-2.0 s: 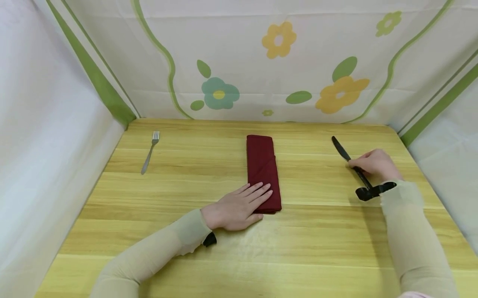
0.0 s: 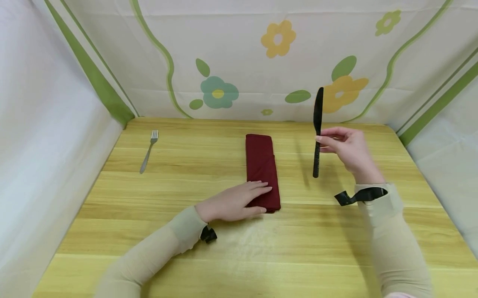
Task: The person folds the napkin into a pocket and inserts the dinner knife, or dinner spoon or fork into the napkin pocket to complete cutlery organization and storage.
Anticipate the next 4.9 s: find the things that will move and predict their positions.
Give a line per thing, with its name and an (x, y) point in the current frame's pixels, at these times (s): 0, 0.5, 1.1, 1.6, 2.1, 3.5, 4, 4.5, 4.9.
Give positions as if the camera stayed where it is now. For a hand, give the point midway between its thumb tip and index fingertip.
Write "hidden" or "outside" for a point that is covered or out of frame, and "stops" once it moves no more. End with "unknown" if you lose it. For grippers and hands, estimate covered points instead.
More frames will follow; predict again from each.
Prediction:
black dinner knife: (318, 133) (291, 136) (274, 148) (279, 146) (298, 135) (274, 124) (271, 135) (269, 145) (270, 147)
left hand: (269, 200) (273, 176) (270, 179) (272, 177) (273, 198) unknown
right hand: (318, 136) (292, 142) (276, 144) (282, 139) (300, 130) (276, 118) (272, 128) (269, 140) (272, 145)

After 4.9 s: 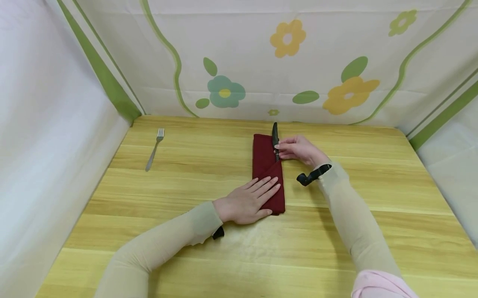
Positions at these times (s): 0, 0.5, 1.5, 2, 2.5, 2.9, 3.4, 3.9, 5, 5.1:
right hand: (278, 146) (277, 136) (278, 149) (277, 144) (277, 148) (278, 143) (279, 155) (268, 191) unknown

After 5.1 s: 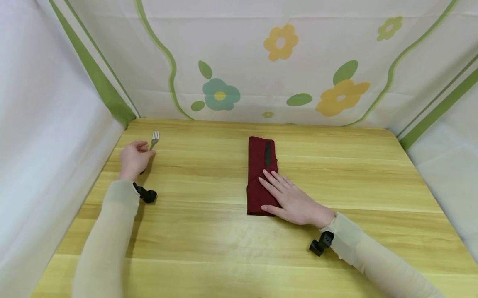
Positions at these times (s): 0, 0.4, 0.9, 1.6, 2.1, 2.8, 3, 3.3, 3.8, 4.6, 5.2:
silver fork: (152, 148) (154, 149) (153, 149) (178, 141) (197, 143) (223, 150) (231, 154) (240, 158) (250, 163) (273, 151) (293, 137)
left hand: (148, 147) (152, 150) (152, 146) (176, 136) (196, 139) (222, 150) (230, 154) (240, 158) (252, 164) (257, 165) (276, 198)

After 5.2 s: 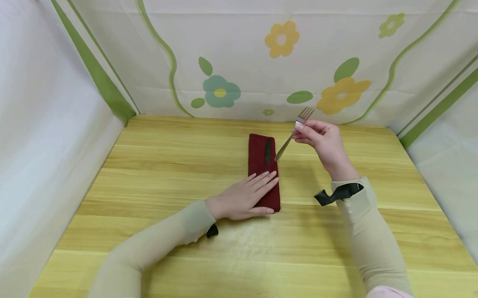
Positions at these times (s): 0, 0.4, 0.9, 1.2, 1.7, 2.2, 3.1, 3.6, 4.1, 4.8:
silver fork: (293, 135) (277, 136) (261, 145) (259, 151) (260, 155) (258, 157) (258, 160) stops
right hand: (297, 126) (280, 125) (262, 134) (259, 141) (260, 148) (260, 144) (259, 147) (261, 146) (261, 151) (279, 131)

